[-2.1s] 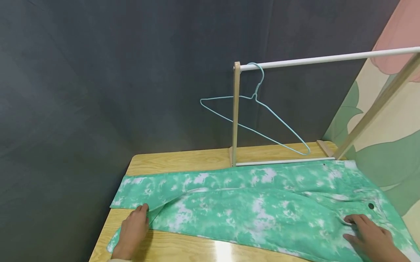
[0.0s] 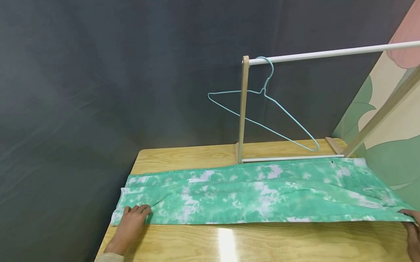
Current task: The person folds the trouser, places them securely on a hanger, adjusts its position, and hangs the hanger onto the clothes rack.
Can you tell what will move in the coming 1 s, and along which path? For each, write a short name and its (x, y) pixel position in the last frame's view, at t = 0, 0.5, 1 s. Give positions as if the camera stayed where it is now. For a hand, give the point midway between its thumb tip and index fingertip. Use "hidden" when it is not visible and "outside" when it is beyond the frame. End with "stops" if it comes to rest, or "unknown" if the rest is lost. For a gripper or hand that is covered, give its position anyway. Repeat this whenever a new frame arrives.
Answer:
left hand: (154, 218) (150, 217) (134, 186)

